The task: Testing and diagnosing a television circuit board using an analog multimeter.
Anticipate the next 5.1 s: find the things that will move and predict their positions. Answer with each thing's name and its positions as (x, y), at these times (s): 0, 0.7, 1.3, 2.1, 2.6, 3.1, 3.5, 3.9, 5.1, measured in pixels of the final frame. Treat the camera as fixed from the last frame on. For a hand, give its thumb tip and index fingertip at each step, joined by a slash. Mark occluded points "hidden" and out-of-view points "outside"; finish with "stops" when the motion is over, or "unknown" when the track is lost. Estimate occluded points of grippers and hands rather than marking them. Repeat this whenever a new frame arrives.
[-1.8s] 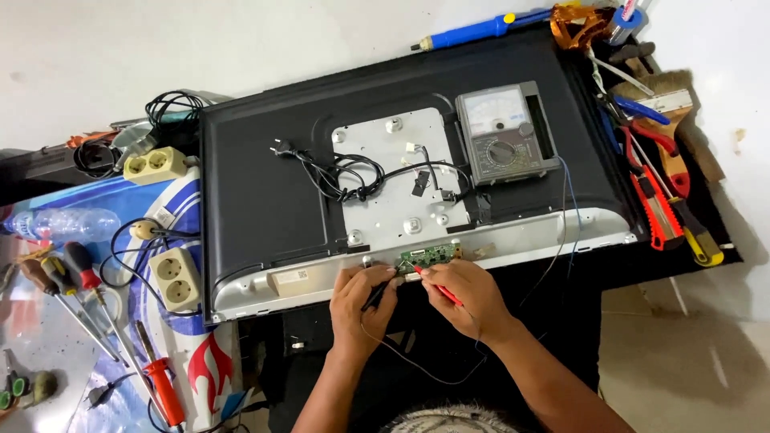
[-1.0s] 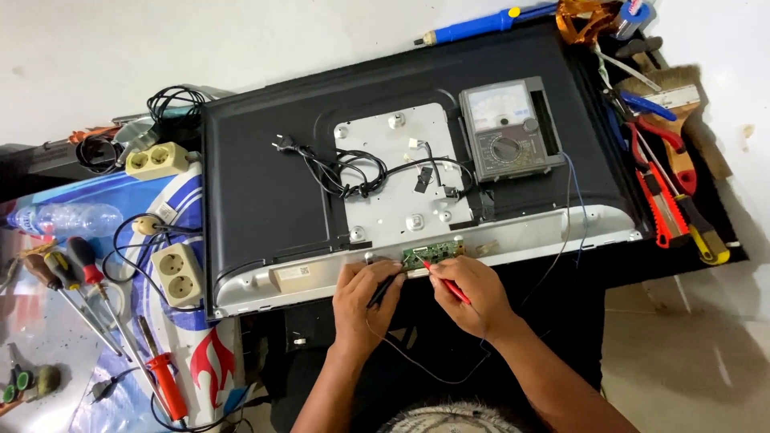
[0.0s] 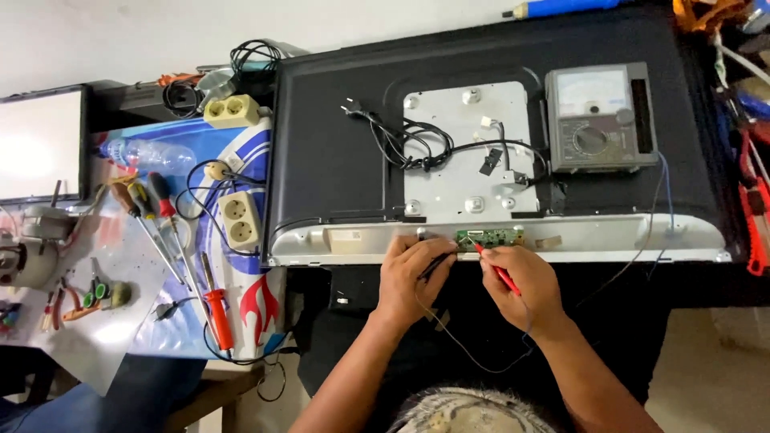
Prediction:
red multimeter probe: (499, 272) (500, 273) (502, 283) (511, 283) (576, 274) (565, 251) (566, 259) (540, 257) (515, 267)
black multimeter probe: (433, 265) (436, 266) (433, 269) (427, 266) (437, 252) (419, 257) (420, 254) (443, 249) (433, 256)
left hand: (453, 254)/(456, 247) (455, 255)/(455, 251) (452, 264)/(452, 251) (445, 259)/(447, 250) (455, 242)/(457, 232) (438, 239)/(443, 234) (438, 238)/(441, 231) (467, 238)/(463, 213) (453, 250)/(456, 239)
right hand: (481, 260)/(483, 258) (483, 262)/(485, 262) (485, 270)/(492, 284) (495, 272)/(492, 268) (556, 259)/(557, 259) (517, 247)/(535, 227) (538, 249)/(539, 238) (518, 245)/(512, 238) (493, 259)/(494, 255)

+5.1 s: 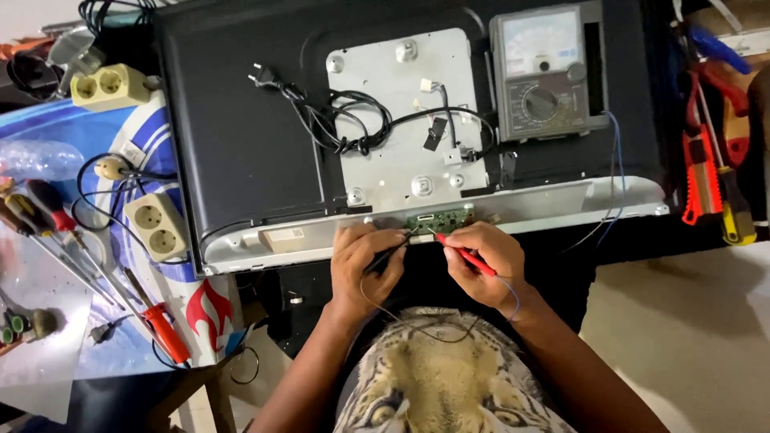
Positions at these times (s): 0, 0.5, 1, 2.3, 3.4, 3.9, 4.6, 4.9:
red multimeter probe: (467, 256) (467, 256) (464, 252) (459, 249) (459, 254) (459, 254) (466, 257) (495, 272)
right hand: (444, 249)/(445, 244) (446, 247)/(447, 242) (449, 245)/(443, 239) (445, 243)/(440, 237) (444, 246)/(440, 243) (443, 251)/(440, 249) (451, 248)/(447, 254) (472, 263)/(477, 258)

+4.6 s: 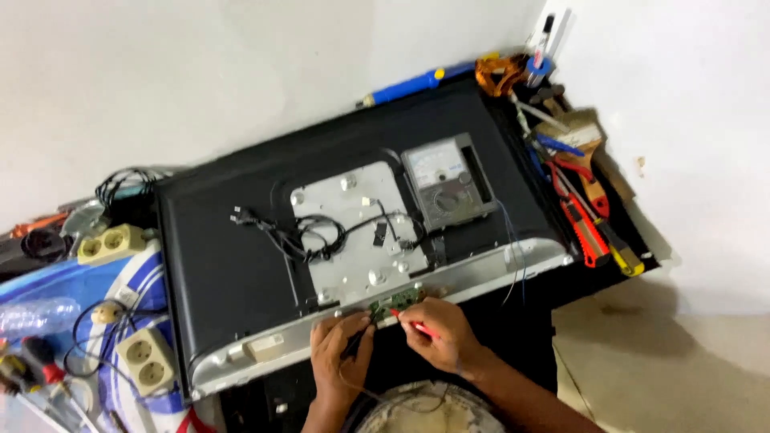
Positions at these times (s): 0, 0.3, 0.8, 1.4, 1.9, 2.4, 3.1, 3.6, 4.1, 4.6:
red multimeter probe: (419, 326) (441, 332) (459, 319) (451, 318) (459, 326) (458, 327) (452, 324) stops
black multimeter probe: (355, 340) (356, 340) (358, 337) (359, 335) (371, 326) (382, 310) (374, 314) (364, 314) (379, 339) (377, 332)
left hand: (371, 328)/(369, 320) (372, 329)/(370, 320) (376, 318)/(370, 322) (379, 322)/(365, 314) (386, 324)/(388, 314) (408, 300)/(404, 294) (389, 297)/(391, 299) (387, 303)/(377, 294) (399, 331)/(393, 326) (390, 318)/(383, 323)
right hand: (405, 321)/(403, 327) (421, 329)/(426, 324) (438, 309)/(443, 311) (433, 311)/(431, 311) (438, 316)/(440, 316) (438, 315)/(439, 315) (433, 309)/(433, 314) stops

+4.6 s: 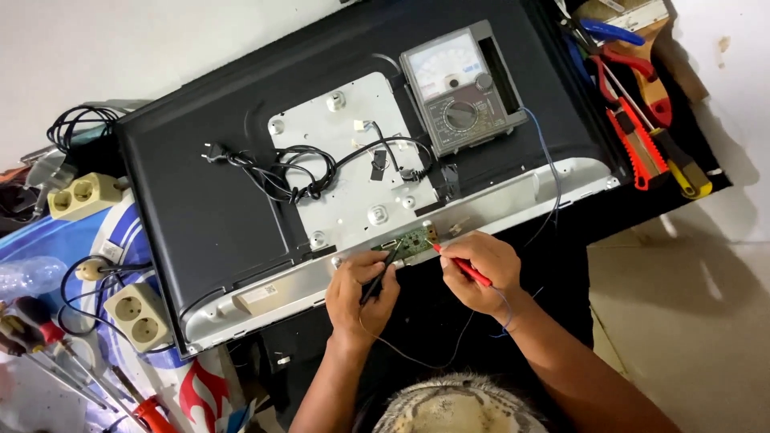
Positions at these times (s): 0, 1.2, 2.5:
black multimeter probe: (377, 280) (379, 278) (403, 273)
left hand: (392, 263)/(383, 270) (393, 272)/(384, 274) (415, 271)/(408, 269)

